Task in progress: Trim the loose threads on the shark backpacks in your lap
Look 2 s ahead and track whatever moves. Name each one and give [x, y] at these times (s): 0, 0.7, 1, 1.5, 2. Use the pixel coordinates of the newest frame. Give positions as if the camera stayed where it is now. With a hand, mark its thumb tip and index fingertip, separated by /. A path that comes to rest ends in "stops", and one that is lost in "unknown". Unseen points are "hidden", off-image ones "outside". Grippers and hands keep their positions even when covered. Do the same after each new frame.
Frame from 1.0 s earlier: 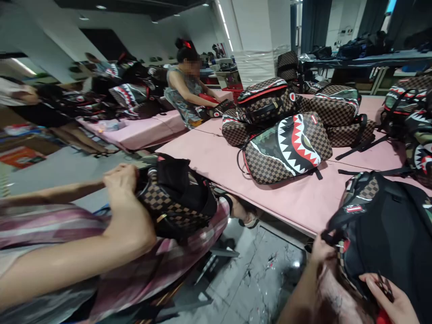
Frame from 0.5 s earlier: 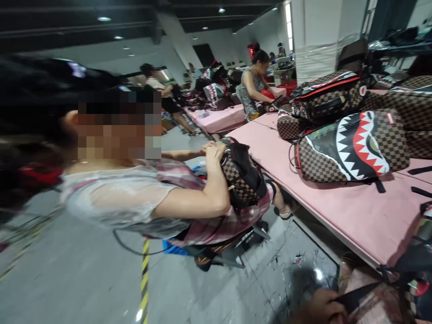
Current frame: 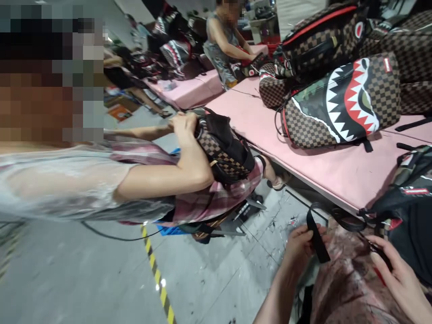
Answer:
checkered shark backpack with black back and straps: [408, 212] [407, 215] [410, 213] [424, 218] outside
small dark thread snips: hidden [335, 240] [336, 239] [369, 243] hidden
left hand: [316, 233]/[320, 228] [319, 234]/[325, 226] [320, 232]/[326, 225] [339, 246]/[350, 252] [359, 256]/[355, 251]

